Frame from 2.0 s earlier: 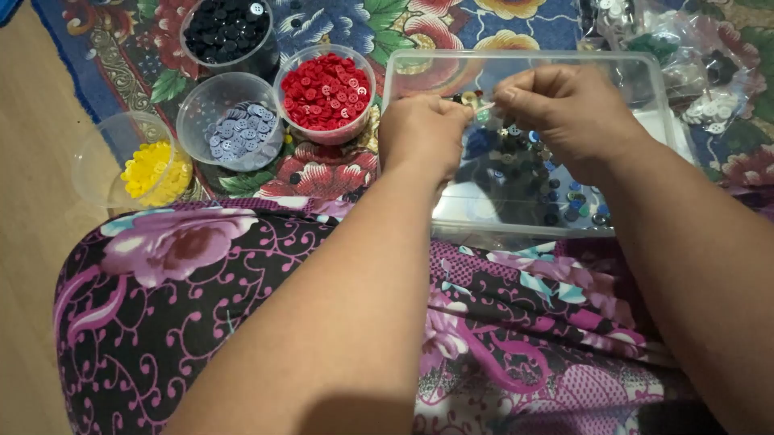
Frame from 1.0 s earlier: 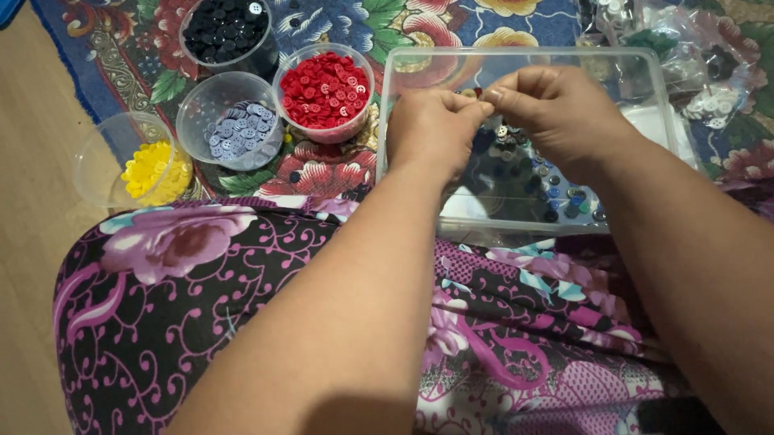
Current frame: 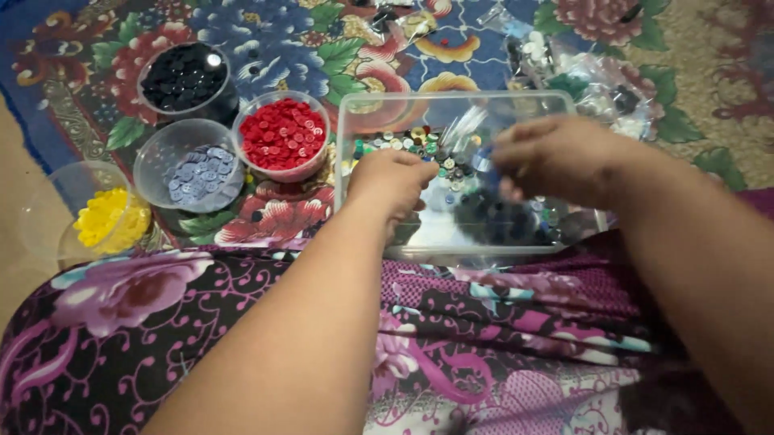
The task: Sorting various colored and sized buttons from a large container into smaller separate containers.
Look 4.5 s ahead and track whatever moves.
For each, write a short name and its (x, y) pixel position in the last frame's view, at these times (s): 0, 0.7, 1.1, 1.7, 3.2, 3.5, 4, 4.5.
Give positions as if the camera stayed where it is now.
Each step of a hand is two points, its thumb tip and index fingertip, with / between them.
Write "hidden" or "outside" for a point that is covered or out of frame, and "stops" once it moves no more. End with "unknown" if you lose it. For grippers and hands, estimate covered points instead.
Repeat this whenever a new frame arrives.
small clear bag of blue buttons: (486, 160) hidden hidden (545, 72) stops
left hand: (435, 172)/(422, 171) (443, 187)/(431, 186) (444, 186)/(434, 186) (444, 182)/(435, 189) (444, 180)/(437, 186) (448, 180)/(439, 185) (447, 183)/(450, 192) (437, 172)/(428, 200)
right hand: (491, 159)/(490, 151) (607, 191)/(607, 182) (597, 182)/(594, 169) (612, 157)/(603, 148) (674, 176)/(678, 176) (600, 186)/(608, 187) (538, 113)/(537, 116) (445, 182)/(447, 179)

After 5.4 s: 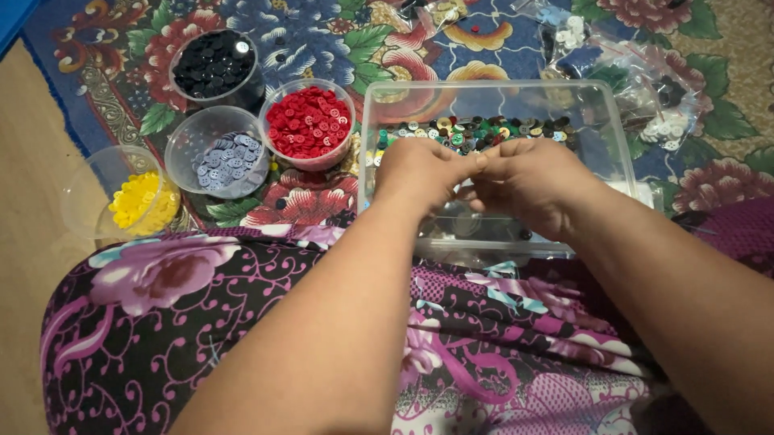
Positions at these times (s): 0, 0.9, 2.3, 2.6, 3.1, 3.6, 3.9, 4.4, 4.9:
small clear zip bag: (466, 188) (474, 187) (472, 183) (461, 170) (457, 167) (461, 173) hidden hidden hidden
left hand: (479, 168)/(460, 177) (455, 172)/(449, 175) (465, 172)/(448, 150) (425, 179)/(425, 187) (419, 173)/(422, 181) (458, 178)/(442, 173) (443, 178)/(440, 175) (436, 188)/(436, 168) (440, 189)/(432, 172)
right hand: (468, 157)/(471, 171) (469, 178)/(483, 192) (469, 178)/(466, 176) (472, 166)/(474, 176) (463, 169)/(467, 187) (461, 177)/(461, 200) (479, 142)/(479, 151) (524, 167)/(534, 150) (522, 135)/(523, 137)

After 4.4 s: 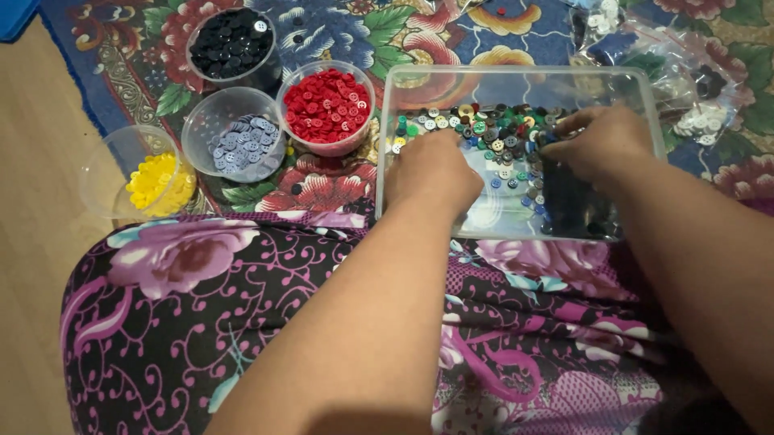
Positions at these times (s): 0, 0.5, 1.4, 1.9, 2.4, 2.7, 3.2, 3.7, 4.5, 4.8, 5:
left hand: (455, 181)/(456, 159) (460, 182)/(451, 164) (467, 168)/(459, 147) (459, 168)/(451, 153) (451, 181)/(445, 174) (445, 171)/(444, 171) (443, 172)/(437, 172) (446, 187)/(437, 177) (449, 169)/(436, 169) (445, 171)/(435, 170) (450, 191)/(439, 179)
right hand: (548, 159)/(559, 141) (548, 125)/(549, 128) (546, 109)/(541, 119) (569, 108)/(563, 110) (541, 157)/(540, 149) (512, 188)/(519, 178) (508, 164)/(487, 125) (521, 148)/(511, 135) (483, 176)/(482, 169) (500, 156)/(508, 158) (557, 113)/(549, 112)

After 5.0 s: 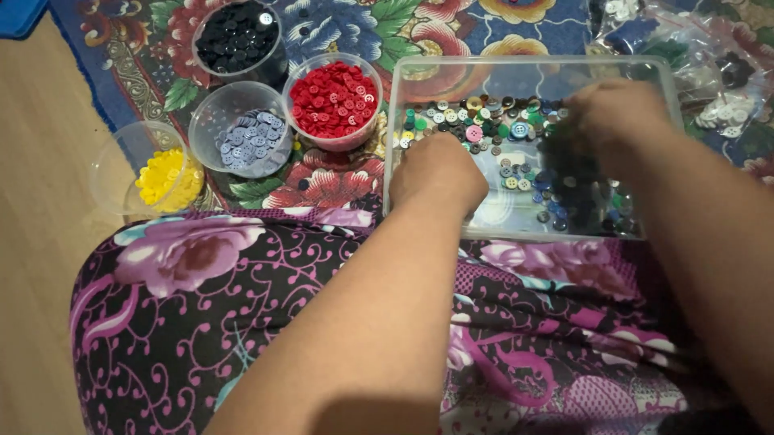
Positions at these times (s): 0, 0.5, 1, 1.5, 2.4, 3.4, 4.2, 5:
left hand: (458, 188)/(447, 175) (460, 188)/(453, 178) (463, 187)/(455, 178) (461, 188)/(457, 181) (482, 164)/(462, 146) (473, 162)/(472, 145) (472, 173)/(472, 145) (477, 175)/(473, 144)
right hand: (570, 107)/(561, 106) (572, 108)/(573, 118) (542, 131)/(544, 121) (595, 96)/(587, 90) (558, 95)/(556, 96) (559, 93)/(569, 93) (578, 153)/(571, 144) (557, 153)/(557, 139)

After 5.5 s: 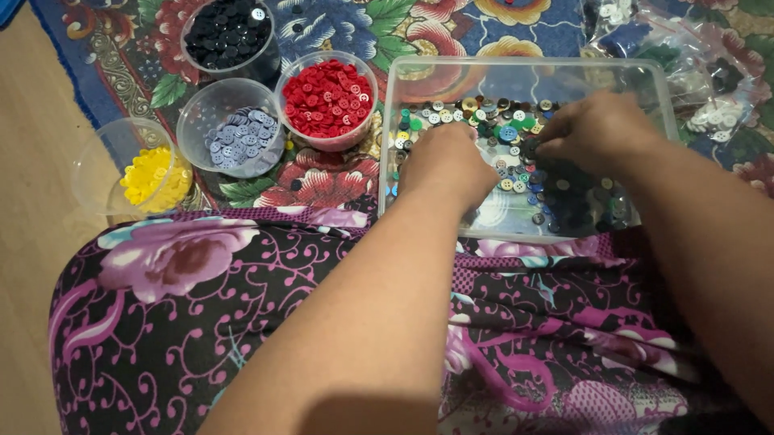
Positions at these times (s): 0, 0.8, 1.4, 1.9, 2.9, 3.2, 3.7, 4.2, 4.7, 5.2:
left hand: (478, 175)/(470, 143) (479, 168)/(473, 130) (476, 170)/(470, 136) (472, 171)/(466, 150) (462, 168)/(458, 152) (462, 166)/(461, 153) (463, 161)/(466, 153) (461, 159)/(455, 156) (466, 152)/(455, 156) (442, 148)/(436, 148)
right hand: (547, 156)/(545, 142) (500, 128)/(502, 137) (543, 137)/(547, 126) (539, 126)/(547, 126) (515, 126)/(505, 110) (501, 134)/(495, 128) (475, 141)/(476, 142) (481, 132)/(469, 120) (482, 118)/(481, 117) (473, 145)/(470, 130)

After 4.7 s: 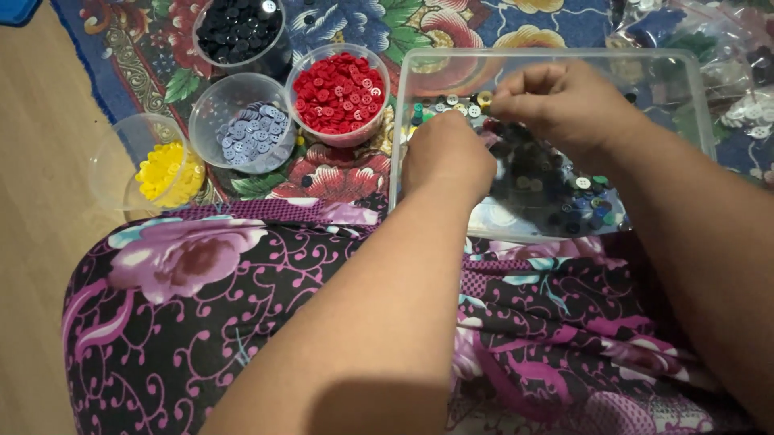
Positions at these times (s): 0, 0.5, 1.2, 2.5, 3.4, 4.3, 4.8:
left hand: (482, 146)/(469, 151) (456, 143)/(450, 142) (449, 146)/(447, 144) (436, 149)/(445, 161) (440, 156)/(443, 167) (450, 160)/(449, 169) (462, 140)/(461, 113)
right hand: (499, 111)/(498, 109) (489, 139)/(486, 122) (472, 112)/(476, 110) (446, 125)/(450, 118) (451, 121)/(436, 111) (434, 131)/(432, 130) (500, 85)/(503, 95)

